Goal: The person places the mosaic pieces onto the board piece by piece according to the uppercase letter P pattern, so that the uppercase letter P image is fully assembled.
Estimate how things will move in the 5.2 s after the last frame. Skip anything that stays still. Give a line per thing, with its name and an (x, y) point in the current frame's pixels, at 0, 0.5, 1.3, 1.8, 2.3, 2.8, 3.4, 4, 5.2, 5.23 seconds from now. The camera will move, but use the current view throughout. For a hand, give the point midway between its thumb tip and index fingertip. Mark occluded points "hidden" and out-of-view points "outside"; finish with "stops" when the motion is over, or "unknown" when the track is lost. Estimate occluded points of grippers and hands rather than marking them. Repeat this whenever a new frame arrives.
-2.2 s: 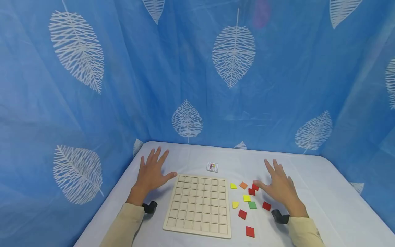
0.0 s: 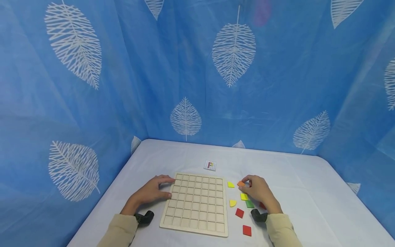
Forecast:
orange square tile: (241, 184) (241, 184) (241, 183) (239, 182) (238, 178) (230, 177) (217, 174) (210, 175) (200, 182) (200, 182)
right hand: (242, 187) (242, 187) (242, 186) (241, 184) (239, 181) (231, 178) (218, 176) (210, 178) (200, 184) (200, 184)

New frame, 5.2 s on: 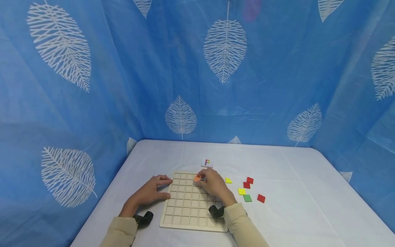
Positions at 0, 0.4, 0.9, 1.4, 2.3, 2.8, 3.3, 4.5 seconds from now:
right hand: (197, 181) (197, 183) (196, 184) (196, 184) (196, 184) (197, 184) (196, 183) (227, 165)

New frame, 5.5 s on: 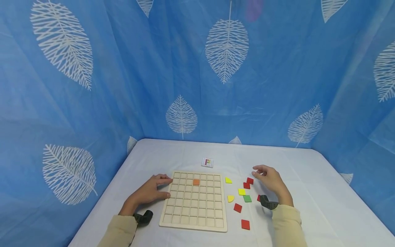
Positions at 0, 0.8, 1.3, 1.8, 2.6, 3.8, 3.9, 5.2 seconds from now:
red square tile: (250, 180) (250, 180) (249, 181) (250, 181) (250, 181) (249, 177) (249, 176) (243, 164)
right hand: (255, 173) (253, 179) (253, 181) (253, 182) (253, 183) (252, 180) (252, 179) (245, 167)

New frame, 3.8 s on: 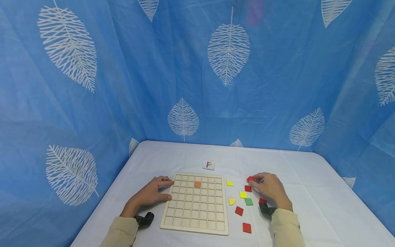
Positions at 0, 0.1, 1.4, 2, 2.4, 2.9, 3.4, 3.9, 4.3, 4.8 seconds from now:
red square tile: (251, 179) (251, 178) (244, 166) (223, 164) (213, 165) (203, 168) (194, 173) (193, 176) (191, 179) (190, 181)
right hand: (253, 183) (253, 182) (247, 169) (225, 166) (214, 168) (205, 172) (196, 175) (195, 178) (193, 181) (192, 184)

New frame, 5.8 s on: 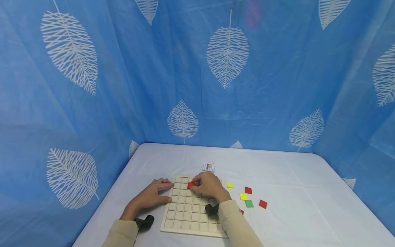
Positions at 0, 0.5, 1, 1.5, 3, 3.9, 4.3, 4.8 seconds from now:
right hand: (192, 187) (192, 187) (192, 187) (192, 188) (208, 172) (234, 174) (241, 176) (247, 182)

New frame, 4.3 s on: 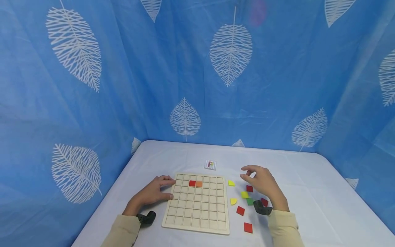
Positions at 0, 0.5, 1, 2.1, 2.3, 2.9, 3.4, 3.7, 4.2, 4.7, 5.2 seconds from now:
red square tile: (249, 189) (249, 189) (249, 189) (249, 189) (249, 189) (250, 188) (249, 185) (248, 181) (244, 177) (235, 176) (222, 175)
right hand: (243, 174) (249, 180) (250, 186) (251, 191) (251, 191) (251, 191) (249, 188) (249, 184) (246, 181) (236, 180) (223, 178)

